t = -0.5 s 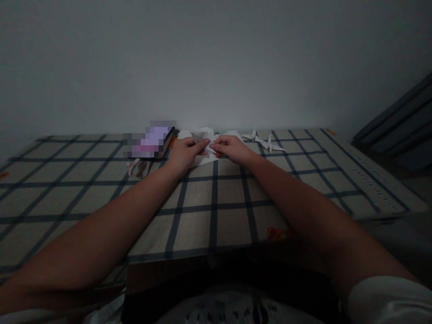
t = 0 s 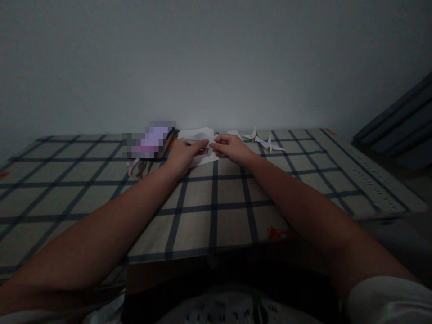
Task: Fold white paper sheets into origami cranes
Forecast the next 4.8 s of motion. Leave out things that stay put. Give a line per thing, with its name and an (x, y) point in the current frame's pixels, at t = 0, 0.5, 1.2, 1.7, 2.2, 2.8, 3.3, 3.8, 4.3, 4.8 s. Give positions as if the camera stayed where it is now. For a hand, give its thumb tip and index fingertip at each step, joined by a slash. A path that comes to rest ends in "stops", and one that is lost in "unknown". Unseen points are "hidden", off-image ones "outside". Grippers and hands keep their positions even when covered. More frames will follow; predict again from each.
partly folded white paper crane: (208, 147) (207, 144) (207, 142) (208, 144) (208, 147) (206, 146) (205, 148) (202, 146) (199, 143) (204, 147)
left hand: (209, 141)/(207, 141) (209, 140)/(206, 137) (207, 138)/(204, 135) (209, 142)/(205, 136) (210, 144)/(207, 137) (206, 137)/(205, 136) (206, 139)/(202, 150) (199, 133)/(199, 148) (195, 130)/(193, 146) (205, 137)/(206, 145)
right hand: (209, 145)/(212, 147) (210, 145)/(211, 144) (211, 140)/(214, 145) (211, 142)/(213, 148) (211, 142)/(213, 147) (209, 144)/(213, 149) (207, 145)/(217, 155) (207, 149)/(209, 151) (210, 151)/(204, 141) (205, 152)/(212, 158)

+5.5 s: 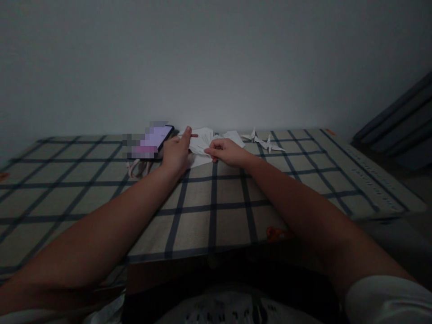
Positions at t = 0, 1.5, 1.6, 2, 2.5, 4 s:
partly folded white paper crane: (199, 147) (203, 150) (202, 147) (200, 142) (197, 144) (206, 137)
left hand: (190, 125)/(196, 137) (206, 138)/(201, 150) (202, 135)/(197, 148) (196, 131)/(192, 145) (188, 124)/(190, 138) (204, 140)/(201, 144)
right hand: (204, 152)/(213, 157) (200, 151)/(210, 160) (203, 152)/(209, 159) (203, 146)/(213, 158) (203, 153)/(203, 161) (212, 138)/(214, 135)

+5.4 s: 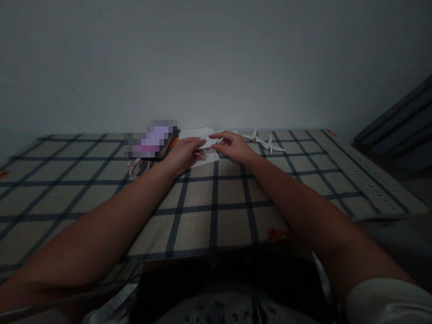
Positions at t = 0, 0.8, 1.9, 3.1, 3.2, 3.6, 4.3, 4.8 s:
left hand: (207, 143)/(206, 145) (210, 144)/(209, 144) (213, 149)/(211, 148) (212, 146)/(208, 147) (211, 145)/(206, 149) (214, 149)/(210, 150) (210, 144)/(204, 150) (209, 142)/(204, 149)
right hand: (211, 147)/(208, 138) (212, 146)/(210, 144) (212, 144)/(215, 145) (211, 143)/(216, 149) (213, 139)/(216, 148) (213, 141)/(216, 147) (212, 144)/(215, 149) (211, 145)/(215, 152)

